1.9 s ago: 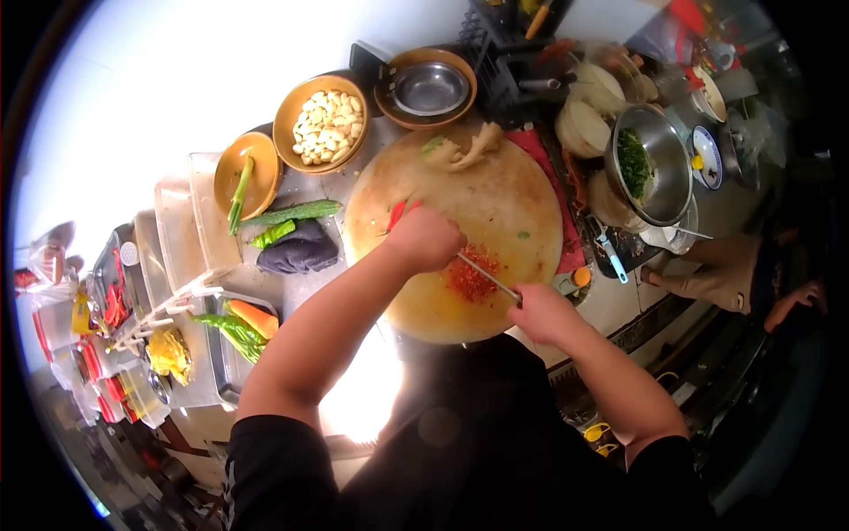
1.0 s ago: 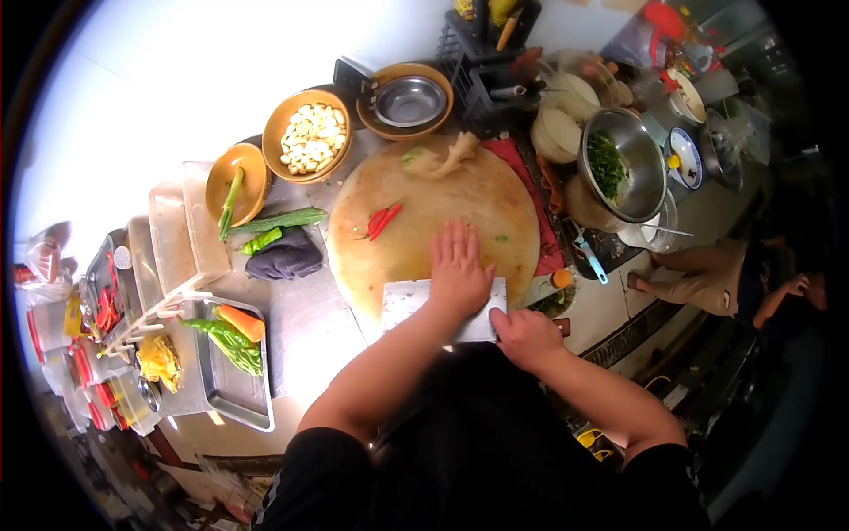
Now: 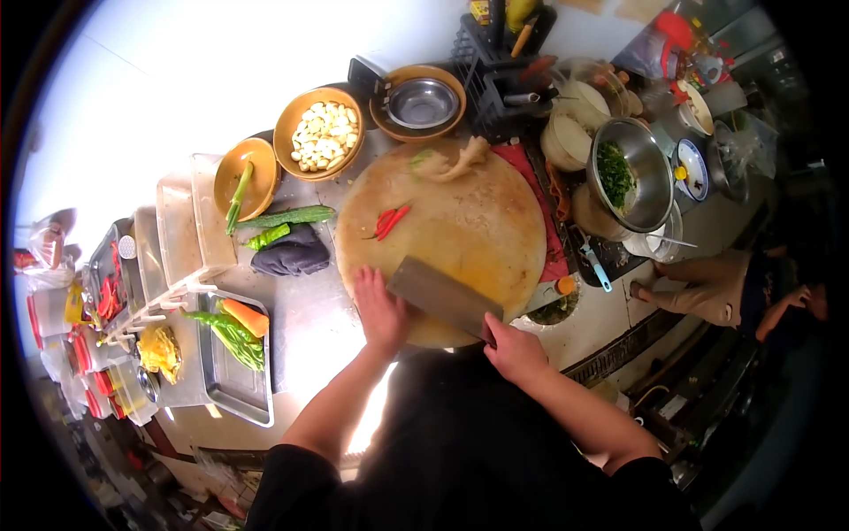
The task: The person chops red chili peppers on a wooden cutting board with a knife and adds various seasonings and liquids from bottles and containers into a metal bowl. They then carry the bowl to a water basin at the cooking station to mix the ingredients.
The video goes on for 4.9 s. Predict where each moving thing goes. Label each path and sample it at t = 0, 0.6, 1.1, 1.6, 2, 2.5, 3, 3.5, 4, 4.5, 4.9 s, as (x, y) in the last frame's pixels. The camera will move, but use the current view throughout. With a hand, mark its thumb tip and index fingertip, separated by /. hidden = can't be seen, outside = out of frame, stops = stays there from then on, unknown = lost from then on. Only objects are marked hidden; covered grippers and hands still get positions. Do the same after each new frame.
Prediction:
steel cleaver with wooden handle: (446, 299) (488, 305) (601, 235) (691, 205) (732, 189) (538, 248) (456, 261) stops
pile of chopped red chili: (462, 289) (452, 296) hidden hidden hidden (636, 187) (636, 187) (657, 184) (639, 278) (670, 245) (651, 219)
metal mixing bowl with chopped herbs: (631, 175) (631, 175) (631, 175) (631, 175) (631, 175) (631, 175) (631, 175) (645, 181) (633, 294) (659, 248) (643, 222)
long metal seasoning spoon: (674, 242) (674, 242) (674, 242) (674, 242) (674, 242) (674, 242) (674, 242) (674, 242) (670, 234) (700, 196) (653, 172)
left hand: (399, 295)/(377, 270) (449, 301)/(430, 270) (597, 213)/(583, 179) (678, 161)/(667, 135) (682, 184)/(679, 154) (450, 277)/(446, 290) (453, 311)/(449, 323) (610, 207)/(607, 213) (591, 352)/(597, 360) (619, 287)/(610, 296) (603, 264)/(596, 277)
right hand: (492, 346)/(492, 319) (491, 362)/(497, 370) (594, 324)/(594, 325) (689, 277)/(686, 275) (703, 258)/(703, 259) (578, 321)/(581, 296) (518, 330)/(516, 314) (675, 269)/(672, 263) (685, 230)/(676, 231) (722, 203)/(712, 201) (672, 167)/(662, 169)

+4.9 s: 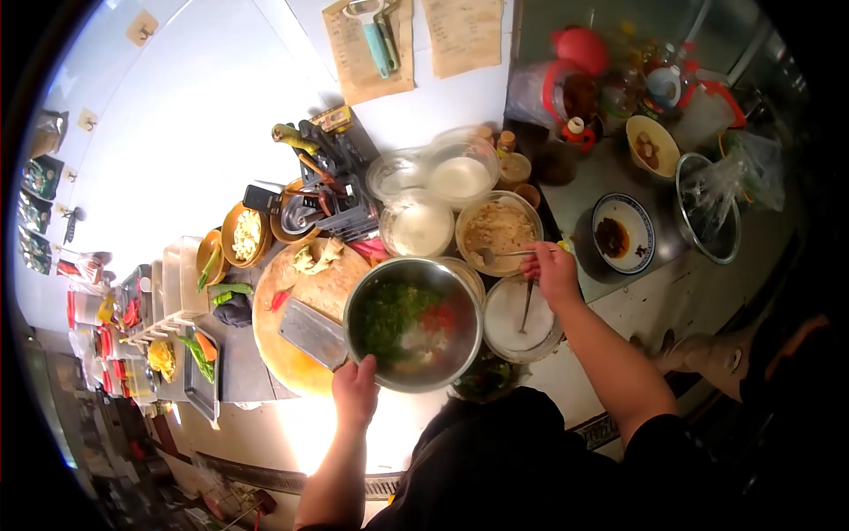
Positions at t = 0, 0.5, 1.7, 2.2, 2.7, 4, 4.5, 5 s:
pile of chopped red chili: (439, 319) (453, 295) (432, 296) (437, 293) (417, 255) (350, 288) (373, 276) hidden
metal mixing bowl with chopped herbs: (413, 324) (426, 289) (407, 298) (405, 293) (388, 250) (318, 295) (343, 277) (418, 286)
long metal seasoning spoon: (508, 254) (518, 233) (544, 319) (483, 179) (482, 173) (436, 235) (429, 204) (528, 333)
left hand: (368, 359)/(376, 369) (377, 319)/(383, 338) (357, 324)/(371, 343) (359, 319)/(370, 341) (346, 283)/(350, 305) (287, 335)/(301, 346) (312, 309)/(319, 329) (355, 315)/(361, 334)
right hand: (536, 244)/(526, 248) (570, 235)/(554, 238) (586, 311)/(573, 315) (516, 178)/(507, 180) (524, 162)/(511, 169) (449, 221)/(446, 229) (478, 184)/(467, 194) (554, 335)/(552, 331)

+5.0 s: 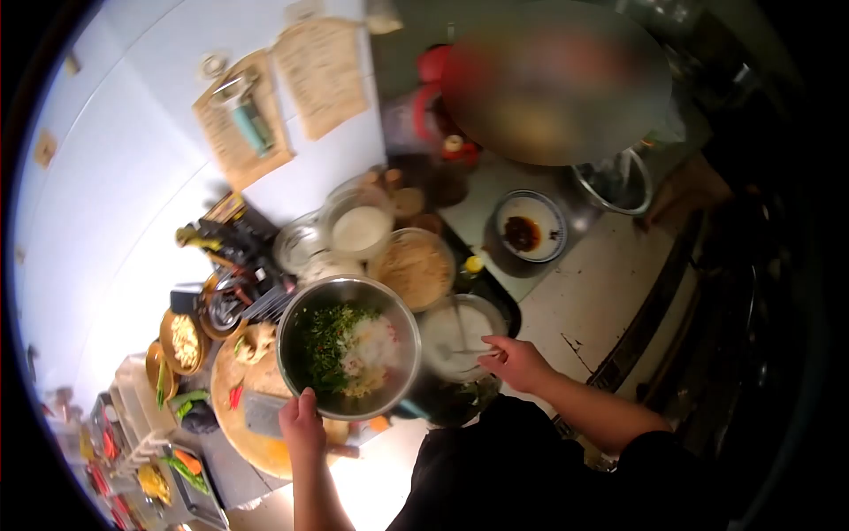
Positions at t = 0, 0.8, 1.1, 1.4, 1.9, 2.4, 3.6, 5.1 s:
metal mixing bowl with chopped herbs: (349, 348) (659, 283) (698, 310) (737, 326) (769, 374) (774, 370) (754, 285) (612, 182)
left hand: (305, 392)/(318, 406) (619, 278)/(618, 295) (635, 278)/(628, 288) (699, 282)/(693, 288) (783, 331)/(778, 326) (777, 372)/(774, 373) (764, 343)/(761, 345) (633, 209)/(626, 209)
right hand: (494, 345)/(491, 342) (683, 303)/(678, 302) (709, 335)/(704, 335) (740, 349)/(735, 350) (770, 381)/(769, 382) (782, 359)/(778, 362) (750, 265)/(747, 265) (543, 44)/(539, 51)

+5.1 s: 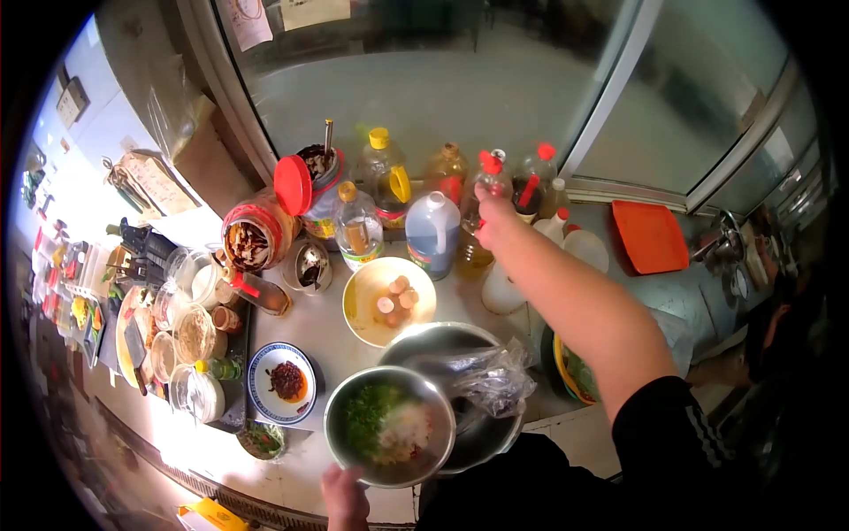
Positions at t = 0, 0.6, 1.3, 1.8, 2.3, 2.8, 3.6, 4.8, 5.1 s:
metal mixing bowl with chopped herbs: (389, 425) (407, 403) (426, 397) (430, 391) (432, 391) (419, 398) (420, 404) (474, 400) (474, 403)
red-capped bottle of yellow liquid: (480, 219) (547, 290) (533, 377) (560, 378) (595, 228) (483, 209) (493, 229) stops
red-capped bottle of dark soy sauce: (535, 186) (535, 186) (535, 186) (535, 186) (535, 186) (535, 186) (537, 187) (599, 367) (602, 374)
left hand: (357, 470)/(359, 461) (371, 450)/(374, 438) (391, 441)/(392, 432) (392, 433)/(396, 423) (394, 436)/(395, 425) (384, 446)/(385, 434) (394, 456)/(393, 444) (444, 443)/(444, 439) (443, 446)/(444, 441)
right hand: (476, 179)/(488, 187) (552, 281)/(569, 275) (497, 399)/(538, 372) (531, 377)/(567, 362) (700, 154)/(677, 184) (491, 177)/(489, 189) (528, 160)/(528, 171) (562, 396)/(589, 365) (568, 403)/(595, 372)

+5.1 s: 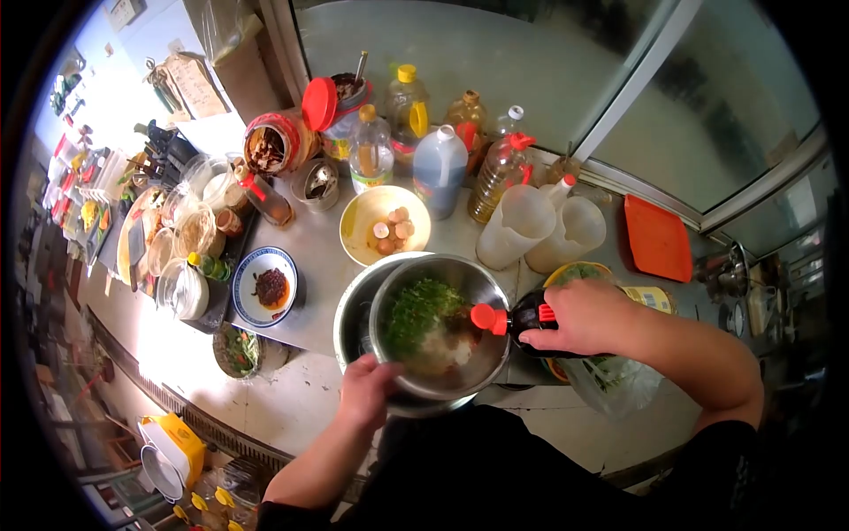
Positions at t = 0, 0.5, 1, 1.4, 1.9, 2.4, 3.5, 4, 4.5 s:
metal mixing bowl with chopped herbs: (439, 327) (449, 322) (450, 316) (424, 315) (411, 316) (399, 326) (422, 326) (424, 320) (401, 324)
red-capped bottle of dark soy sauce: (573, 317) (576, 328) (632, 100) (548, 141) stops
white-capped bottle of dark sauce: (505, 129) (505, 129) (505, 129) (505, 129) (505, 129) (528, 89) (538, 303) (616, 176) (508, 95)
left hand: (398, 364)/(400, 359) (406, 361)/(409, 354) (404, 356)/(407, 342) (381, 359)/(385, 347) (370, 363)/(373, 352) (361, 373)/(363, 362) (381, 371)/(385, 363) (380, 364)/(383, 356) (358, 372)/(362, 360)
right hand: (532, 340)/(567, 319) (573, 334)/(598, 317) (675, 60)/(664, 80) (561, 113)/(556, 127) (520, 133)/(521, 152) (556, 59)/(556, 83) (516, 322)/(554, 305) (655, 106)/(653, 134) (522, 65)/(522, 90)

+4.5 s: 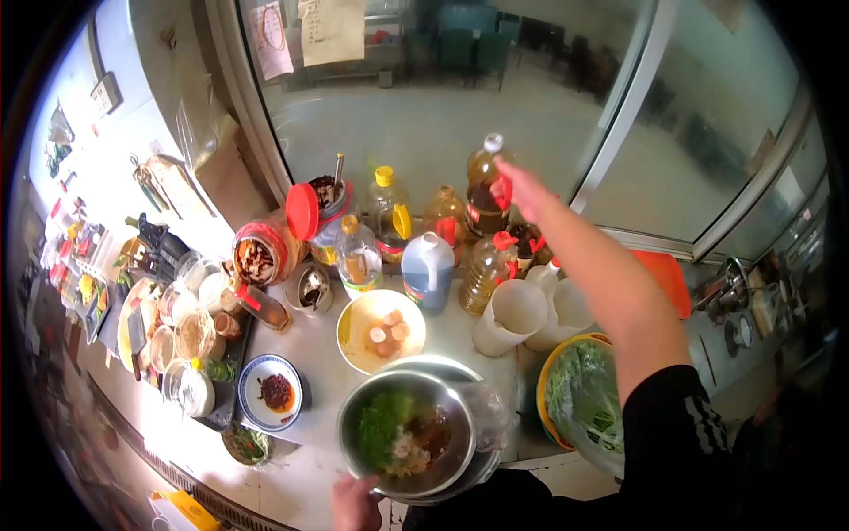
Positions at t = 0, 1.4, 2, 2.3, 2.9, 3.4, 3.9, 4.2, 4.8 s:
metal mixing bowl with chopped herbs: (406, 434) (386, 443) (332, 448) (323, 441) (346, 454) (289, 403) (286, 383) (294, 368) (272, 372)
white-capped bottle of dark sauce: (487, 189) (488, 224) stops
plastic jug of dark vinegar: (427, 272) (427, 272) (423, 269) (441, 257) (453, 443) (361, 417) (333, 401) (328, 374) (413, 268)
left hand: (371, 480)/(373, 468) (352, 487)/(355, 474) (302, 489)/(304, 475) (296, 480)/(298, 468) (321, 486)/(327, 479) (264, 426)/(274, 418) (256, 407)/(265, 401) (255, 390)/(264, 387) (236, 398)/(242, 391)
right hand: (498, 156)/(499, 183) (427, 284)/(443, 273) (416, 237)/(422, 245) (495, 204)/(494, 223) (402, 478)/(426, 451) (329, 434)/(361, 419) (322, 425)/(360, 412) (351, 372)/(377, 355) (429, 243)/(437, 249)

